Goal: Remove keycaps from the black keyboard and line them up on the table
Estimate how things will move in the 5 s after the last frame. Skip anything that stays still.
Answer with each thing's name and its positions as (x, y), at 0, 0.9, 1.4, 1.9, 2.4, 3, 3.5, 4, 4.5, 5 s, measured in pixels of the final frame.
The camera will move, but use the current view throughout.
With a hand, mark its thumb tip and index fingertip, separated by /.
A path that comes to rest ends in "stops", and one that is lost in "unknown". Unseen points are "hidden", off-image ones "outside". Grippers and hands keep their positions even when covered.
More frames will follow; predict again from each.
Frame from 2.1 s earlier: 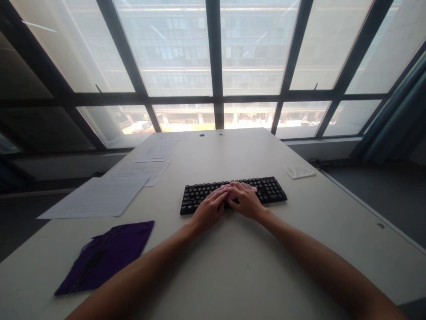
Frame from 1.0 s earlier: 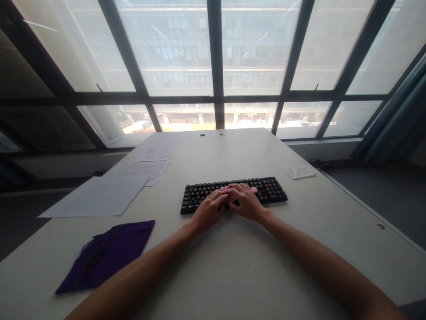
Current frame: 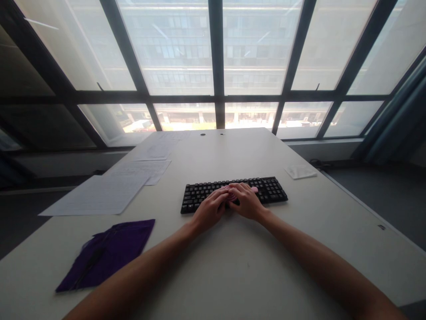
pink hairbrush: (241, 188) (239, 188) (236, 188) (236, 188) (249, 176) (254, 175) (242, 180) (241, 179) (264, 186) (269, 185)
right hand: (230, 202)/(225, 193) (232, 195)/(230, 187) (231, 196)/(229, 188) (238, 196)/(232, 184) (249, 181)/(250, 174) (253, 179)/(255, 173) (243, 186)/(242, 179) (244, 184)/(241, 177) (269, 191)/(263, 183) (275, 191)/(269, 183)

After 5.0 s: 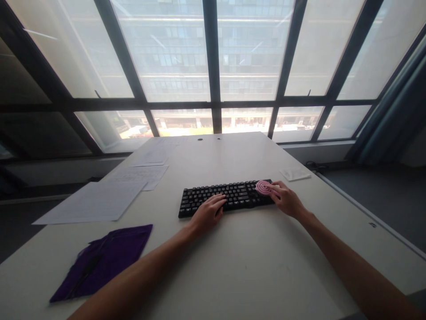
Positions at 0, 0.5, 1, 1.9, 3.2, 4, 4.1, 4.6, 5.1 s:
pink hairbrush: (266, 188) (276, 179) (270, 180) (278, 180) (280, 187) (265, 190) (265, 190) (265, 183) (259, 182)
right hand: (271, 193)/(265, 185) (282, 186)/(277, 177) (277, 185)/(270, 182) (284, 184)/(280, 181) (288, 190)/(284, 187) (274, 193)/(269, 192) (274, 192)/(269, 192) (273, 187)/(269, 186) (267, 186)/(262, 186)

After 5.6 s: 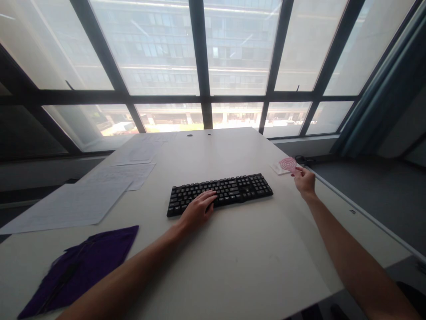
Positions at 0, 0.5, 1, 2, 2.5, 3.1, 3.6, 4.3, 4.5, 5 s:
pink hairbrush: (290, 165) (299, 168) (282, 168) stops
left hand: (213, 204)/(219, 197) (213, 204)/(220, 196) (213, 204)/(219, 197) (210, 203)/(217, 196) (208, 203)/(216, 196) (211, 203)/(212, 205) (210, 201)/(208, 206) (209, 203)/(209, 205) (208, 203)/(212, 203) (210, 202)/(210, 206)
right hand: (294, 170)/(295, 168) (300, 173)/(300, 172) (285, 171)/(285, 173) (265, 173)/(261, 170) (224, 221)/(220, 224) stops

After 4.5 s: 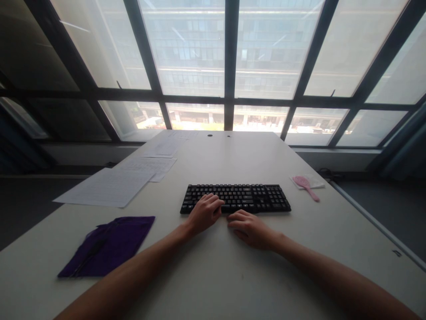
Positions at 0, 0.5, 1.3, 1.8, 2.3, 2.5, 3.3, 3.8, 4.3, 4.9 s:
black wire keycap puller: (98, 247) (98, 247) (98, 247) (87, 243) (119, 225) (167, 219) (214, 210) (232, 178) (226, 178) (193, 184)
black keyboard: (235, 198) (235, 198) (235, 198) (235, 198) (235, 198) (235, 198) (235, 198) (239, 199) (242, 203) (249, 209)
left hand: (220, 207)/(224, 207) (223, 206)/(221, 210) (204, 226)/(204, 228) (108, 242)/(108, 237) (127, 226)/(129, 226) (174, 214)/(176, 213) (205, 211)/(204, 222) (192, 198)/(189, 188) (191, 201)/(189, 190) (185, 202)/(190, 197)
right hand: (235, 231)/(228, 231) (236, 231)/(228, 231) (231, 235)/(223, 237) (192, 243)/(182, 247) (189, 238)/(178, 241) (188, 231)/(181, 217) (219, 211)/(216, 210) (233, 173)/(233, 179) (223, 178)/(224, 182) (192, 184)/(193, 188)

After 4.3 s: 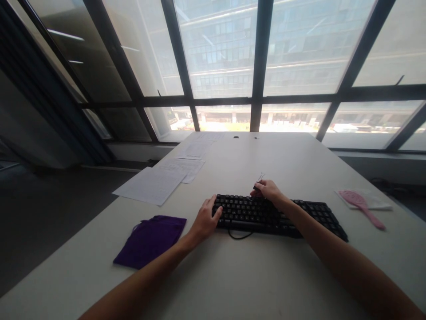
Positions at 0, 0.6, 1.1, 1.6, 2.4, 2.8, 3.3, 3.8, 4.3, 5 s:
black wire keycap puller: (257, 186) (224, 190) (221, 194) (221, 199) (225, 196) (225, 194) (225, 192) (228, 189) (227, 190) (231, 187)
black keycap: hidden hidden hidden hidden (218, 208) (218, 208) (222, 206) (212, 178) (214, 171) (213, 172)
black keyboard: (275, 216) (283, 224) stops
left hand: (221, 207)/(218, 194) (214, 207)/(219, 201) (215, 209)/(221, 204) (218, 208)/(223, 203) (220, 207)/(221, 202) (218, 207)/(222, 202) (219, 209)/(226, 204) (213, 179)/(215, 177) (215, 173)/(214, 167) (215, 173)/(214, 167)
right hand: (253, 185)/(254, 189) (222, 190)/(223, 194) (220, 196)/(220, 201) (220, 200)/(221, 205) (222, 199)/(221, 202) (223, 196)/(221, 199) (222, 195)/(222, 197) (225, 192)/(224, 194) (224, 192)/(223, 195) (228, 188)/(228, 192)

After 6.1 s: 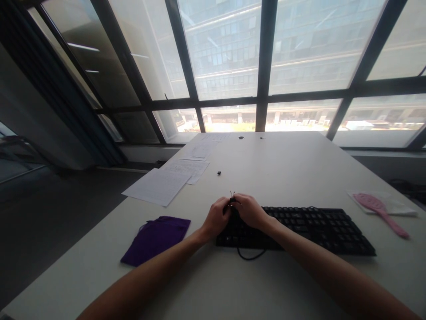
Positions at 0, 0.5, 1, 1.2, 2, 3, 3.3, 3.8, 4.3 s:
black wire keycap puller: (232, 200) (238, 198) (239, 195) stops
black keycap: hidden hidden (231, 204) (228, 202) (229, 198) (224, 174) stops
left hand: (229, 206)/(236, 204) (237, 208)/(238, 205) (236, 208)/(238, 202) (233, 206)/(236, 198) (228, 200)/(231, 197) (224, 175)/(224, 168) (220, 174)/(220, 167) (225, 176)/(225, 164) (225, 175)/(225, 163)
right hand: (233, 203)/(233, 208) (237, 200)/(237, 205) (238, 197)/(237, 202) (238, 194)/(237, 198) (239, 191)/(238, 195) (238, 193)/(236, 198) stops

